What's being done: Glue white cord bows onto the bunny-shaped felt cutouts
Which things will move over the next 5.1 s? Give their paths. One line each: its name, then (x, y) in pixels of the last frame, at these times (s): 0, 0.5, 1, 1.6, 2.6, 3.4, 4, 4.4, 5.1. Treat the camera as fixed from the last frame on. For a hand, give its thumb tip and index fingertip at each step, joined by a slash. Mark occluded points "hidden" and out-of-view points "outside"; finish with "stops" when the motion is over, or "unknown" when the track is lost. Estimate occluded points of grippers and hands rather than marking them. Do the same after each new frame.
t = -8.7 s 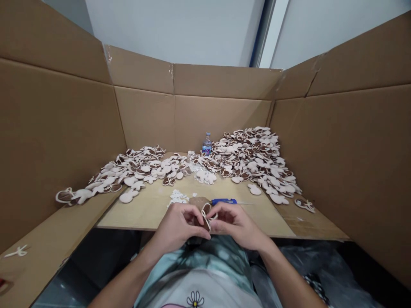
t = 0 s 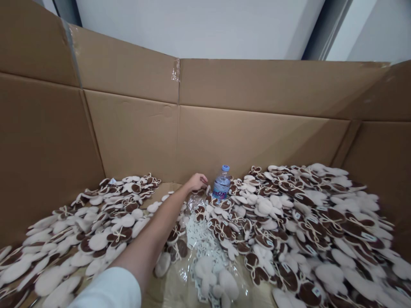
blue hot glue gun: hidden hidden hidden (249, 280) (263, 294) (266, 294) (268, 290) (254, 296) (251, 306)

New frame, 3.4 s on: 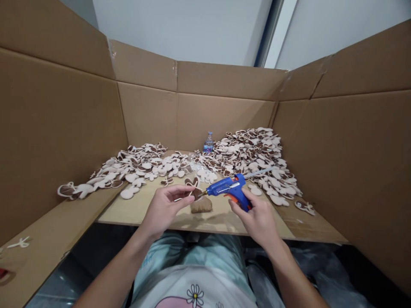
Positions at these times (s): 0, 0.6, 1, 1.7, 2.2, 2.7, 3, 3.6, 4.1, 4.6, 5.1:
blue hot glue gun: (231, 187) (232, 186) (228, 198) (226, 205) stops
brown felt bunny with bow: (193, 190) (193, 189) (187, 186) (172, 182) (169, 180) (169, 180) (167, 180) (168, 180) (188, 192) (203, 200) (207, 204)
small white decoration piece: hidden hidden hidden hidden hidden hidden hidden (187, 190) (208, 204) (220, 216) (217, 220)
left hand: (196, 198)/(195, 189) (195, 197)/(195, 188) (189, 193)/(189, 184) (174, 187)/(176, 180) (170, 185)/(172, 178) (169, 184)/(171, 178) (169, 184)/(171, 177) (169, 184)/(171, 178) (188, 200)/(192, 192) (209, 221)/(210, 203) (210, 221)/(212, 210)
right hand: (232, 199)/(233, 202) (235, 198)/(236, 201) (232, 206)/(233, 208) (210, 201)/(208, 201) (182, 197)/(185, 196) (188, 191)/(186, 196) (185, 190)/(183, 193) (188, 189)/(186, 190) (211, 208)/(209, 206) (222, 221)/(223, 217) (223, 225)/(219, 222)

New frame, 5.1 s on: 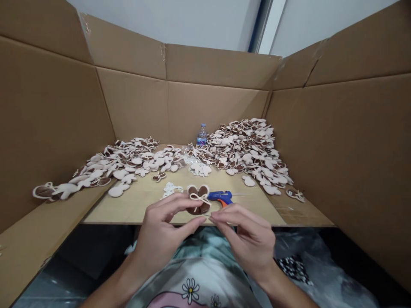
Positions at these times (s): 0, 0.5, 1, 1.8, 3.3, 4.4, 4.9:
blue hot glue gun: (222, 198) (222, 198) (222, 198) (222, 198) (222, 198) (225, 181) (225, 179)
brown felt bunny with bow: (199, 200) (200, 203) (202, 205) (201, 214) hidden hidden hidden
brown felt bunny with bow: (159, 177) (159, 177) (159, 177) (159, 177) (159, 177) (170, 181) (177, 189)
left hand: (202, 217)/(204, 206) (202, 219)/(204, 212) (205, 222)/(208, 214) (208, 232)/(203, 225) (164, 195)/(165, 190) (176, 183)/(172, 178) (182, 191)/(181, 183)
right hand: (217, 221)/(212, 219) (215, 221)/(213, 218) (211, 221)/(219, 220) (209, 218)/(205, 220) (230, 211)/(231, 211) (226, 193)/(228, 187) (221, 193)/(224, 184)

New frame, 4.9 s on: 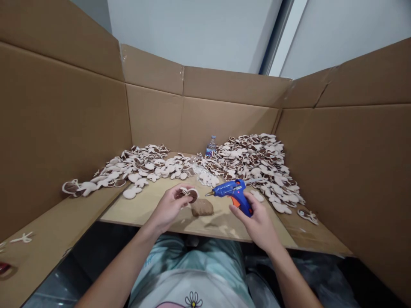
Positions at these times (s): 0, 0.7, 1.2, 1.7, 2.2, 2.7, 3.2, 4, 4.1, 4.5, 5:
blue hot glue gun: (232, 191) (231, 194) (233, 193) (234, 193) (235, 192) (233, 192) (231, 212) (226, 210) stops
brown felt bunny with bow: (189, 195) (195, 194) (195, 194) (195, 195) (195, 194) (193, 195) (177, 187) (170, 184) (170, 184) (168, 184) (175, 187)
left hand: (193, 198)/(193, 190) (198, 197)/(197, 190) (199, 198)/(197, 190) (198, 199)/(197, 190) (198, 198)/(196, 190) (195, 196)/(192, 189) (180, 186)/(172, 181) (173, 183)/(171, 181) (172, 183)/(171, 180) (171, 183)/(169, 180) (177, 186)/(181, 184)
right hand: (231, 204)/(234, 195) (231, 207)/(234, 202) (234, 207)/(235, 201) (235, 207)/(236, 203) (237, 206)/(238, 201) (236, 205)/(236, 203) (230, 215)/(238, 219) (180, 194)/(182, 192) (181, 193)/(183, 191) (185, 190)/(183, 186) (197, 196)/(204, 190)

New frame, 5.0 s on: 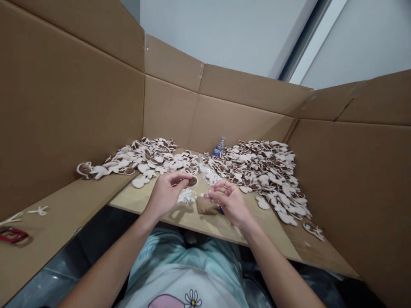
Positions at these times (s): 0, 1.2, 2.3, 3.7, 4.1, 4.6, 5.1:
blue hot glue gun: (222, 210) (222, 210) (222, 210) (222, 210) (222, 210) (222, 210) (236, 212)
brown felt bunny with bow: (191, 181) (220, 196) (226, 204) (224, 219) hidden hidden hidden
small white decoration piece: (206, 195) (235, 212) (230, 218) hidden hidden hidden hidden
left hand: (191, 180)/(194, 179) (223, 216)/(226, 199) (224, 217)/(230, 211) (226, 235)/(228, 232) (198, 188)/(196, 199) (192, 173)/(190, 177) unknown
right hand: (209, 193)/(215, 188) (239, 219)/(238, 218) (236, 222)/(241, 223) (233, 218)/(226, 222) (241, 203)/(236, 193) (249, 204)/(251, 218) (243, 223)/(244, 224)

